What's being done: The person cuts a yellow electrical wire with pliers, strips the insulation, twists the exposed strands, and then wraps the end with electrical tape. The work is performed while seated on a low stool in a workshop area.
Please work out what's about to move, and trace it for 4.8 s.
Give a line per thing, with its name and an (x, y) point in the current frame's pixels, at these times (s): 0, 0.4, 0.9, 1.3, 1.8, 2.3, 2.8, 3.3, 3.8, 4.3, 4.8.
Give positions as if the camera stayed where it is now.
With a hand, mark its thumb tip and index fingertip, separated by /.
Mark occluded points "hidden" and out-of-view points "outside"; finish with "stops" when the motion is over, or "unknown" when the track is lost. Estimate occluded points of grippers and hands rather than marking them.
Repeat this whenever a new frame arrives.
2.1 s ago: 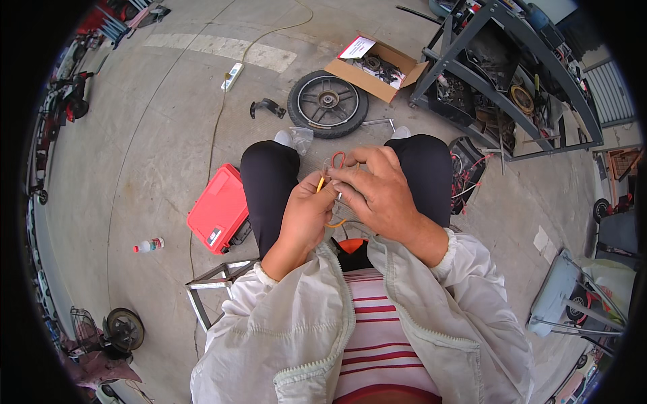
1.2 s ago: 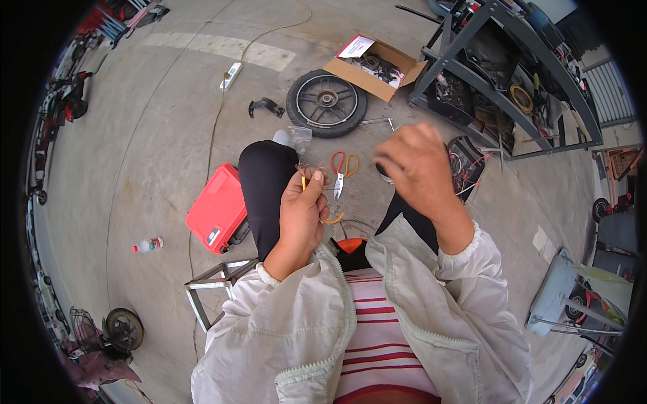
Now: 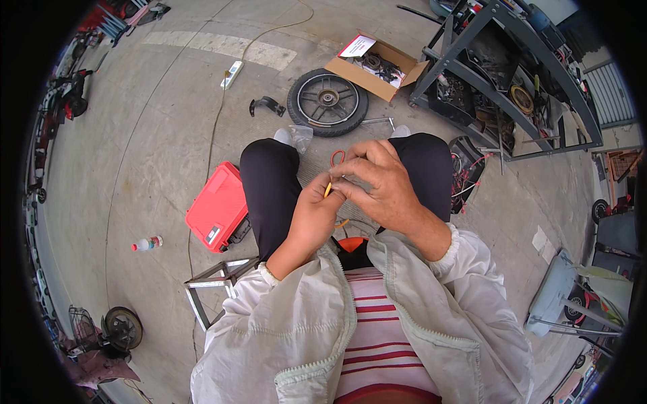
yellow electrical wire: (328, 190) (331, 190) (328, 189) (337, 193) (334, 194) (339, 196) (347, 209) (321, 196) (329, 174) (329, 184) (330, 187)
left hand: (346, 186)/(352, 183) (348, 187)/(352, 187) (344, 184)/(349, 188) (351, 190)/(352, 187) (349, 190)/(345, 193) (354, 193)/(350, 194) (342, 201)/(338, 191) (299, 148)/(304, 154) (345, 162)/(348, 168) (350, 180)/(352, 181) (349, 185)/(352, 186)
right hand: (344, 185)/(341, 173) (347, 180)/(346, 171) (349, 181)/(350, 173) (351, 182)/(358, 180) (363, 175)/(354, 164) (360, 184)/(357, 178) (356, 201)/(354, 199) (391, 196)/(390, 190) (361, 165)/(361, 158) (357, 170)/(355, 151) (349, 178)/(350, 170)

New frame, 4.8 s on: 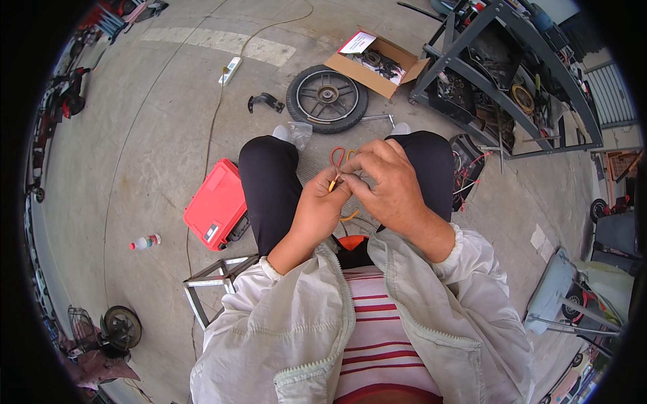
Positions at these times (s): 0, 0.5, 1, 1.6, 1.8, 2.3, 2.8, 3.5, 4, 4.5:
yellow electrical wire: (332, 186) (332, 185) (339, 190) (320, 178) (320, 178) (329, 185) (333, 187) (328, 187) (332, 186) (326, 186)
left hand: (350, 183)/(353, 184) (347, 182)/(349, 185) (354, 187)/(354, 189) (337, 167)/(340, 171) (340, 167)/(340, 172) (349, 180)/(352, 180) (347, 183)/(346, 185) (343, 185)/(346, 180) stops
right hand: (351, 177)/(352, 169) (350, 179)/(357, 174) (372, 148)/(380, 145) (355, 173)/(360, 167) (354, 168)/(359, 161) (349, 175)/(347, 165) (347, 177)/(354, 174) (345, 184)/(348, 177) (349, 164)/(356, 158) (341, 179)/(343, 171)

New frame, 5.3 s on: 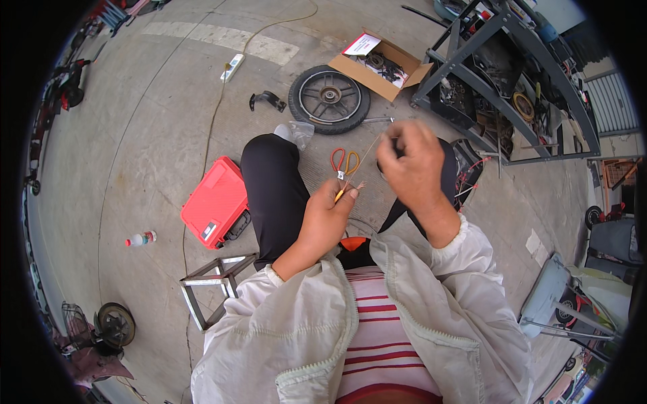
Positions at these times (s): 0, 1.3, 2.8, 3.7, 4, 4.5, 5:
yellow electrical wire: (339, 195) (329, 188) (321, 178) (331, 188) (331, 188) (340, 189) (310, 174)
left hand: (353, 191)/(350, 193) (349, 183)/(349, 185) (336, 168)/(340, 175) (348, 186)/(348, 185) (345, 184)/(346, 187) (354, 195)/(354, 192) (324, 165)/(329, 170)
right hand: (383, 145)/(390, 141) (358, 174)/(358, 162) (356, 179)/(363, 176) (353, 181)/(355, 170) (351, 184)/(356, 175) (357, 172)/(367, 170) (382, 164)/(388, 161)

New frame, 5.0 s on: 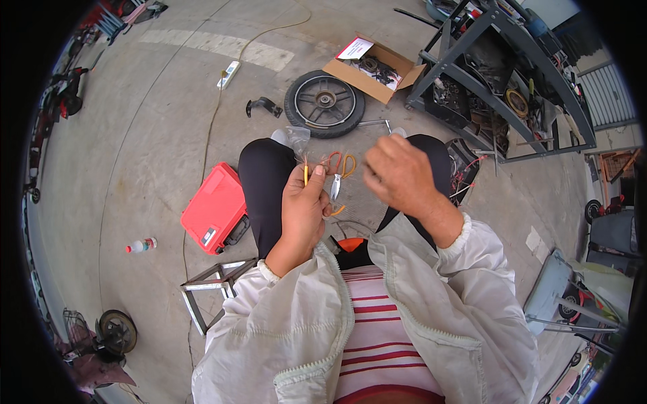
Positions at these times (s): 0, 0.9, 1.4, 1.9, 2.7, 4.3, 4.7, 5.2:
yellow electrical wire: (305, 175) (329, 186) (335, 187) (307, 174) (329, 185) (317, 164) (317, 159) (321, 157)
left hand: (318, 165)/(323, 170) (343, 182)/(346, 183) (349, 187)/(347, 193) (318, 166)/(323, 171) (341, 181)/(340, 184) (328, 154)/(334, 161) stops
right hand: (375, 163)/(381, 159) (348, 175)/(347, 164) (349, 173)/(356, 170) (378, 154)/(385, 150) (346, 173)/(336, 155) (349, 164)/(357, 163) (348, 156)/(352, 153) (347, 156)/(347, 149)

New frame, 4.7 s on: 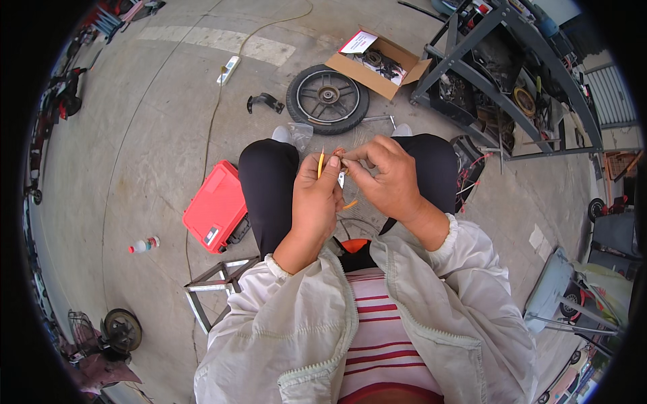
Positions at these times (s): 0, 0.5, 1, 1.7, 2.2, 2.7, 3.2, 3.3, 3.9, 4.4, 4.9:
yellow electrical wire: (320, 166) (324, 163) (314, 161) (314, 161) (322, 173) (311, 190) (323, 178) (322, 175) (307, 169) (327, 189) (330, 194)
left hand: (334, 156)/(338, 163) (335, 157)/(338, 164) (334, 157)/(338, 163) (324, 158)/(326, 159) (337, 169)/(341, 161) (323, 181)/(332, 175) (332, 171)/(342, 167) (332, 167)/(341, 165) (316, 161)/(325, 159) (340, 185)/(340, 186) (331, 187)/(327, 184)
right hand: (352, 163)/(357, 160) (352, 163)/(352, 156) (349, 164)/(347, 155) (336, 163)/(328, 159) (345, 181)/(341, 154) (325, 216)/(315, 183) (331, 204)/(331, 187) (334, 196)/(334, 184) (350, 181)/(355, 177) (385, 155)/(383, 141) (350, 190)/(354, 182)

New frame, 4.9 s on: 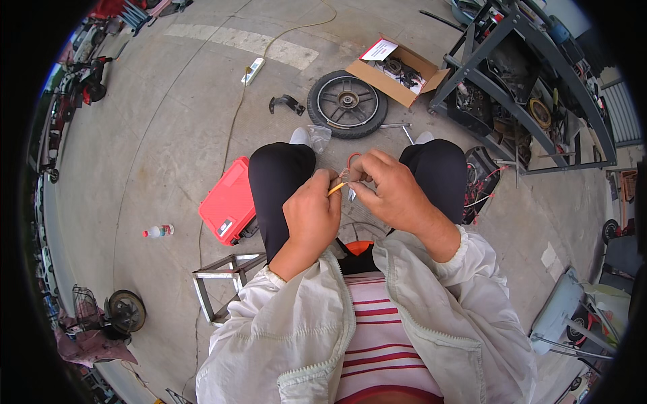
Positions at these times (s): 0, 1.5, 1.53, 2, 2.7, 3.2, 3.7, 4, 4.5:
yellow electrical wire: (336, 189) (307, 177) (310, 175) (326, 181) (335, 187) (340, 198) (322, 181) (325, 184) (335, 190)
left hand: (338, 182)/(334, 179) (318, 168)/(325, 174) (321, 168)/(327, 173) (336, 175)/(338, 183) (340, 185)/(333, 187) (345, 200)/(338, 207) (331, 176)/(336, 182) (336, 180)/(338, 188) (342, 188)/(333, 193)
right hand: (354, 186)/(358, 178) (378, 163)/(376, 156) (370, 171)/(367, 164) (350, 178)/(352, 172) (355, 181)/(352, 175) (397, 126)/(402, 123) (348, 186)/(350, 179) (350, 183)/(352, 177) (359, 177)/(356, 167)

